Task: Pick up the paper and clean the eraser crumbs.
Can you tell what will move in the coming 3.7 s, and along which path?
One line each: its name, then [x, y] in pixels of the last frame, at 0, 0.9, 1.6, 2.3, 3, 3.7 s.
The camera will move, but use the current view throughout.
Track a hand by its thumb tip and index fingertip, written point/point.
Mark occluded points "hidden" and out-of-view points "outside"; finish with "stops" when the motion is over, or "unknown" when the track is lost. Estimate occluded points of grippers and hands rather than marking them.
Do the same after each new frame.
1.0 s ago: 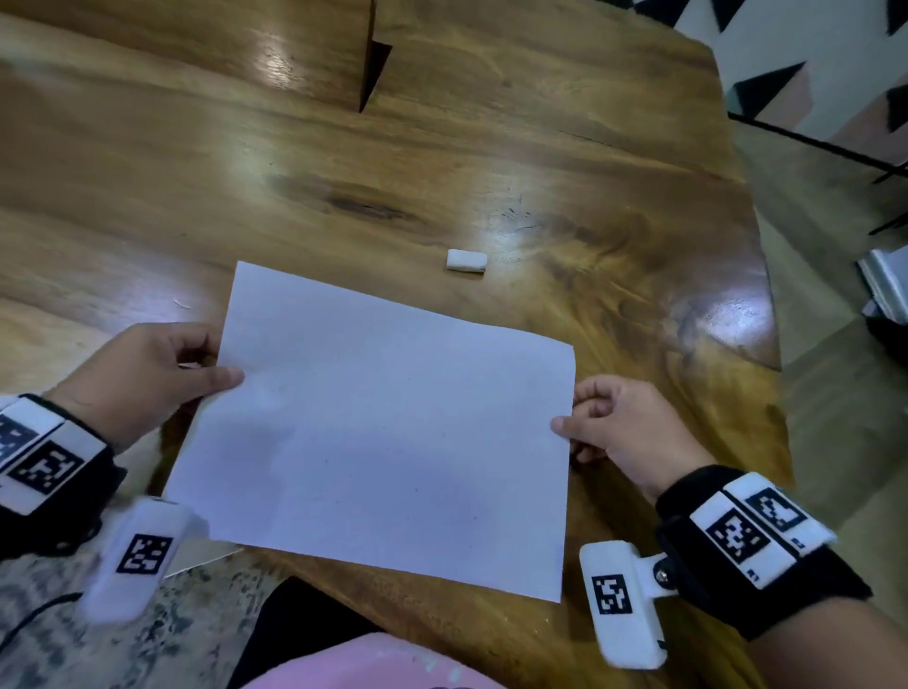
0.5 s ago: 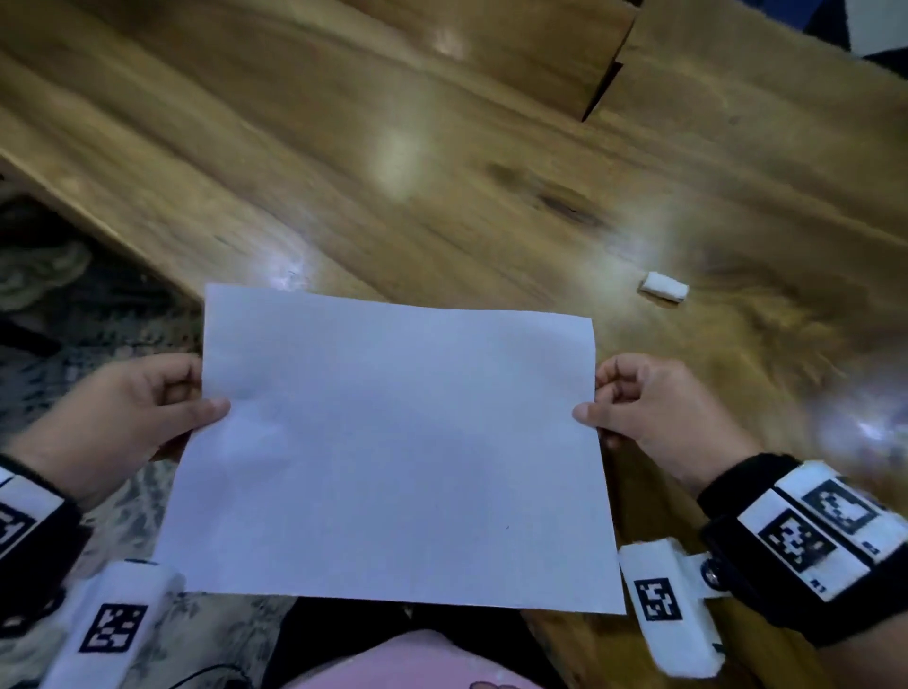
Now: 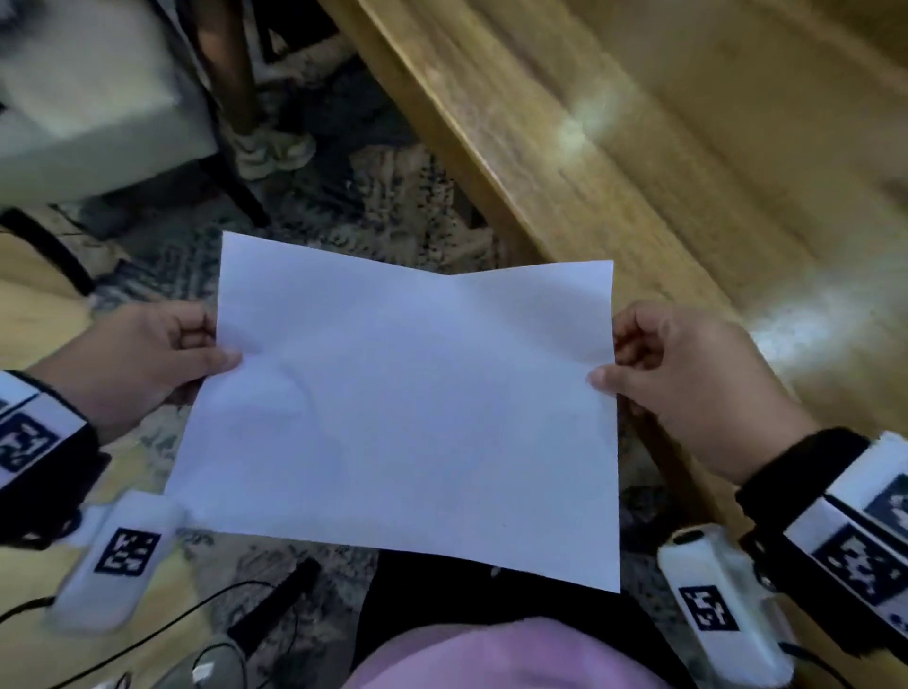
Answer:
white sheet of paper: [411, 411] [376, 433] [402, 410] [415, 407] [417, 406] [421, 399]
left hand: [247, 354]/[259, 349] [296, 431]/[311, 416] [360, 414]/[376, 402] [387, 412]/[402, 399] [376, 415]/[395, 405] [383, 410]/[400, 402]
right hand: [586, 377]/[591, 364] [468, 386]/[455, 381] [463, 381]/[470, 364] [418, 416]/[419, 400] [453, 408]/[465, 415] [428, 409]/[437, 387]

